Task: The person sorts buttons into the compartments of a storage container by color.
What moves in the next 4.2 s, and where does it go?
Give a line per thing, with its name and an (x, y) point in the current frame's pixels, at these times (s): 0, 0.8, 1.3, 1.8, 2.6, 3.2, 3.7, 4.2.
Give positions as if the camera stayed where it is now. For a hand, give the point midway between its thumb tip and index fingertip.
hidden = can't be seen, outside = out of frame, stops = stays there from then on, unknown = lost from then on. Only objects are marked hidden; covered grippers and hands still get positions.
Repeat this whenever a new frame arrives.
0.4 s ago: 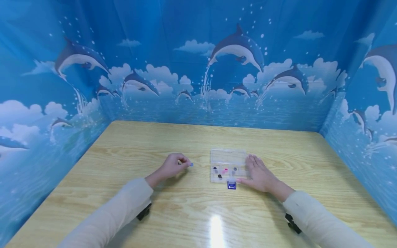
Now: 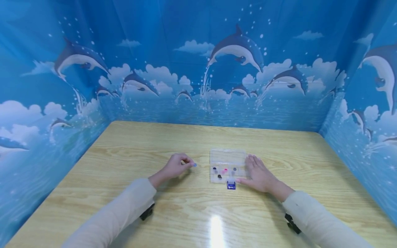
light blue button: (195, 165) (203, 166) (207, 165) (212, 165) (221, 167) (227, 169) (231, 171) (237, 172)
left hand: (193, 165) (201, 166) (206, 166) (211, 166) (219, 167) (224, 169) (229, 171) (235, 172)

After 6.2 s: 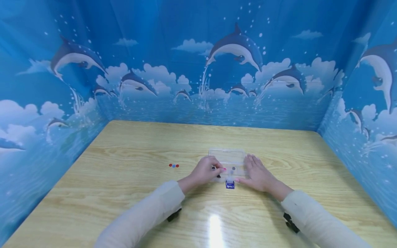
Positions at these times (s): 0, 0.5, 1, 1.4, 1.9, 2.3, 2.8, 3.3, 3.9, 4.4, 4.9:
left hand: (223, 171) (216, 170) (213, 170) (208, 171) (203, 170) (198, 169) (193, 166) (188, 165) (181, 162) (176, 159) (174, 161)

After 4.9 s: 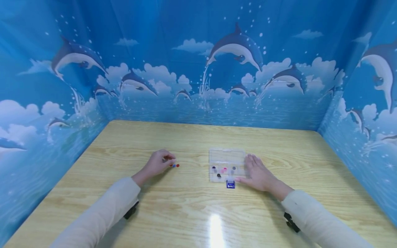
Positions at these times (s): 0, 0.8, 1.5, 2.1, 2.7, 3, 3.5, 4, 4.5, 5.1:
light blue button: (174, 166) (174, 166) (174, 166) (177, 163) (181, 163) (184, 163) (189, 163) (195, 162) (203, 162) (212, 164)
left hand: (174, 161) (174, 166) (173, 167) (174, 164) (180, 164) (182, 164) (187, 163) (193, 163) (202, 163) (210, 164)

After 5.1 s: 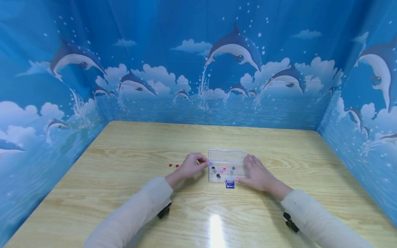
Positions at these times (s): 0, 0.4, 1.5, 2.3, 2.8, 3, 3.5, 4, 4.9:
light blue button: (211, 164) (216, 164) (234, 169) (241, 175) stops
left hand: (209, 165) (214, 166) (232, 171) (240, 176) (239, 173) (235, 171) (229, 169) (222, 168) (214, 166)

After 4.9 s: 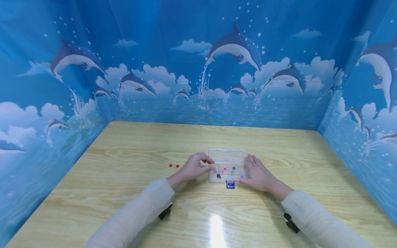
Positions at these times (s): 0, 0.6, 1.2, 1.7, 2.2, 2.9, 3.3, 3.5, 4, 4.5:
left hand: (214, 166) (205, 164) (199, 164) (190, 164) (183, 161) (178, 165) stops

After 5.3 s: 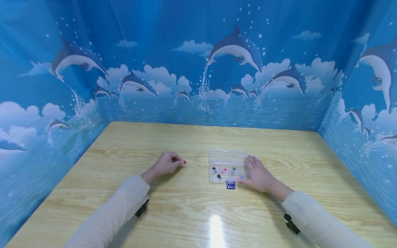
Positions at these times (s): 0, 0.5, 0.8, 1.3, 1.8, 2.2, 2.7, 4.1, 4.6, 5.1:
red button: (184, 162) (189, 161) (192, 160) (197, 161) (203, 161) (208, 162) (214, 161) (229, 163) (233, 164) (240, 166)
left hand: (182, 163) (187, 162) (190, 162) (195, 162) (201, 163) (205, 163) (211, 163) (226, 165) (231, 165) (237, 167)

